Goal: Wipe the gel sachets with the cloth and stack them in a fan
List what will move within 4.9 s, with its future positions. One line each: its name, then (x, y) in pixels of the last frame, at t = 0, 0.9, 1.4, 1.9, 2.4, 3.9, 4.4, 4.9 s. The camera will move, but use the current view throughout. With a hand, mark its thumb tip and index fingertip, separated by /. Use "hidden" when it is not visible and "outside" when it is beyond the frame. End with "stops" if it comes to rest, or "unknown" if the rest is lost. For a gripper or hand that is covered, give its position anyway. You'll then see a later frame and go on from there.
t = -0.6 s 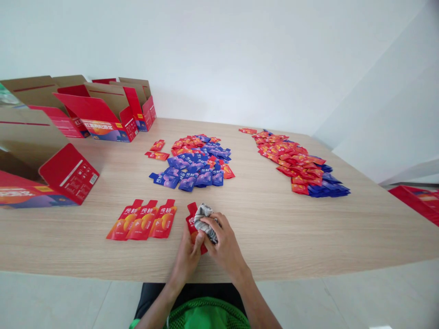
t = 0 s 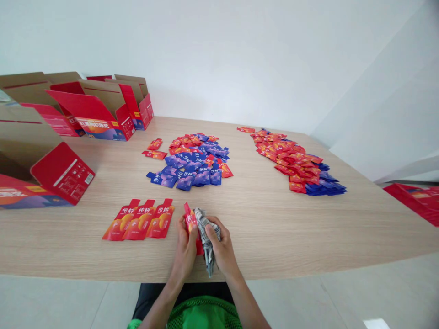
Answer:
grey striped cloth: (207, 239) (205, 222) (206, 225) (201, 236) (207, 240) (241, 211) (235, 186) (236, 186)
red gel sachet: (192, 226) (193, 225) (194, 225) (188, 221) (188, 215) (178, 214) (175, 218) (176, 218)
right hand: (205, 224)/(200, 224) (202, 218)/(199, 214) (202, 222)/(199, 218) (197, 231)/(195, 226) (201, 233)/(199, 229) (238, 190)/(234, 196) (230, 173)/(234, 171) (229, 172)/(232, 171)

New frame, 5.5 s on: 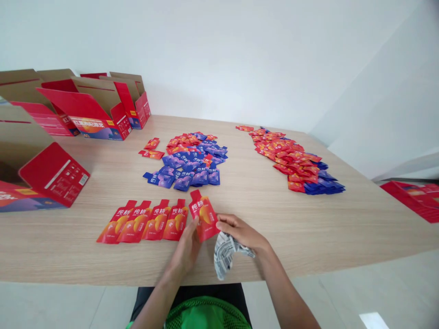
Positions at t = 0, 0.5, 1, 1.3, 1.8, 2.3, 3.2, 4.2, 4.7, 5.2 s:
grey striped cloth: (227, 252) (229, 225) (210, 227) (215, 225) (215, 224) (217, 226) (237, 230) (215, 240) (212, 247) (242, 237)
red gel sachet: (204, 217) (201, 231) (202, 225) (205, 226) (206, 227) (207, 227) (207, 241) (202, 230) (202, 224) (201, 219)
left hand: (199, 214)/(210, 212) (198, 220)/(206, 220) (197, 225)/(206, 223) (201, 228)/(207, 220) unknown
right hand: (214, 224)/(214, 233) (246, 209)/(231, 212) (207, 231)/(205, 217) (210, 226)/(207, 213) (211, 227)/(206, 214) (211, 228)/(207, 216) (237, 225)/(235, 215) (211, 241)/(204, 227) (211, 251)/(203, 237) (238, 229)/(234, 220)

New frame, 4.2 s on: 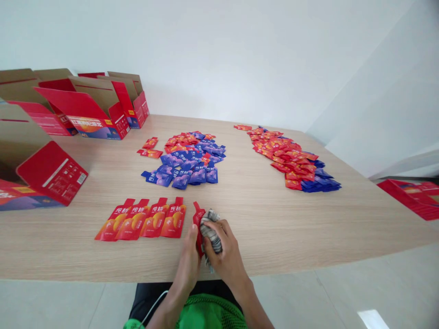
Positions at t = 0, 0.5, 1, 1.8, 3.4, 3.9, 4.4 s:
grey striped cloth: (212, 237) (209, 244) (238, 234) (229, 234) hidden hidden (231, 166)
red gel sachet: (199, 227) (199, 221) (199, 217) (195, 216) (190, 218) stops
red gel sachet: (206, 159) (206, 159) (206, 159) (206, 159) hidden hidden (219, 150)
right hand: (208, 238)/(201, 224) (208, 247)/(200, 234) (234, 226)/(230, 217) (225, 226)/(221, 222) unknown

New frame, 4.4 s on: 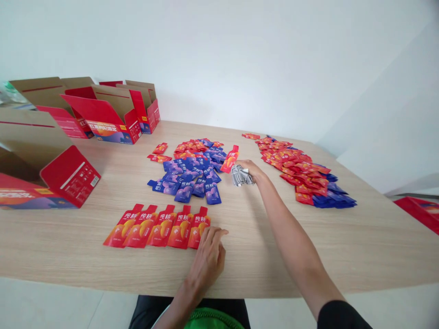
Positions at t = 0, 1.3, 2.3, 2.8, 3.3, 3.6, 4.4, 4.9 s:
grey striped cloth: (241, 175) (228, 238) (245, 241) (223, 259) (214, 257) (202, 277) (242, 248) (244, 246)
red gel sachet: (230, 160) (217, 222) (217, 241) (210, 238) (200, 241) (182, 235) (138, 222) (137, 220)
left hand: (219, 244)/(230, 235) (214, 231)/(215, 223) (206, 239)/(207, 230) (210, 245)/(206, 229) (200, 248)/(201, 232) (180, 234)/(178, 218) (148, 216)/(134, 211) (148, 214)/(132, 209)
right hand: (230, 159)/(230, 161) (223, 241)/(224, 225) (250, 227)/(243, 220) (222, 245)/(215, 235) (211, 247)/(205, 236) (197, 266)/(189, 251) (246, 234)/(240, 225) (247, 233)/(244, 223)

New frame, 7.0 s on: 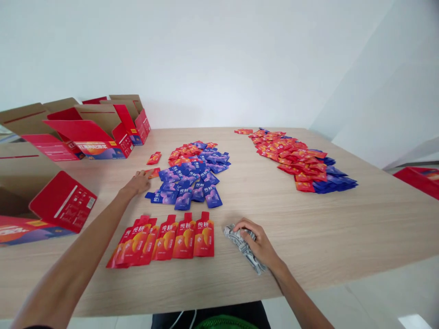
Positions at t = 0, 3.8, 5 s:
grey striped cloth: (243, 245) (208, 272) (212, 266)
red gel sachet: (152, 173) (193, 249) (203, 251)
left hand: (156, 180)/(155, 173) (190, 249)/(197, 234) (197, 255)/(212, 256)
right hand: (239, 229)/(233, 234) (203, 271)/(199, 259) (207, 277)/(200, 263)

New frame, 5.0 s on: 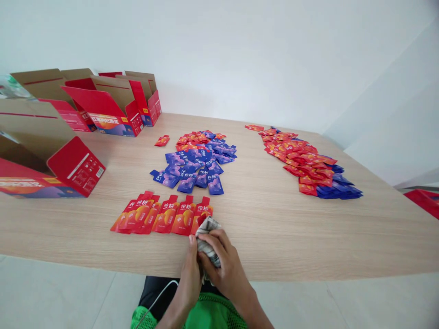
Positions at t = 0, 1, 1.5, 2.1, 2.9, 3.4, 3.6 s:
grey striped cloth: (208, 242) (206, 244) (232, 242) (241, 239) (237, 243) stops
red gel sachet: (201, 228) (193, 234) (159, 209) (161, 208) (155, 213) stops
left hand: (194, 232)/(207, 236) (188, 233)/(190, 223) (167, 203)/(154, 195) (167, 206)/(152, 197) (167, 158)/(165, 151) (169, 150)/(167, 145) (167, 152)/(164, 147)
right hand: (202, 251)/(197, 238) (199, 248)/(194, 233) (228, 235)/(224, 225) (239, 231)/(236, 221) (234, 234)/(231, 227) stops

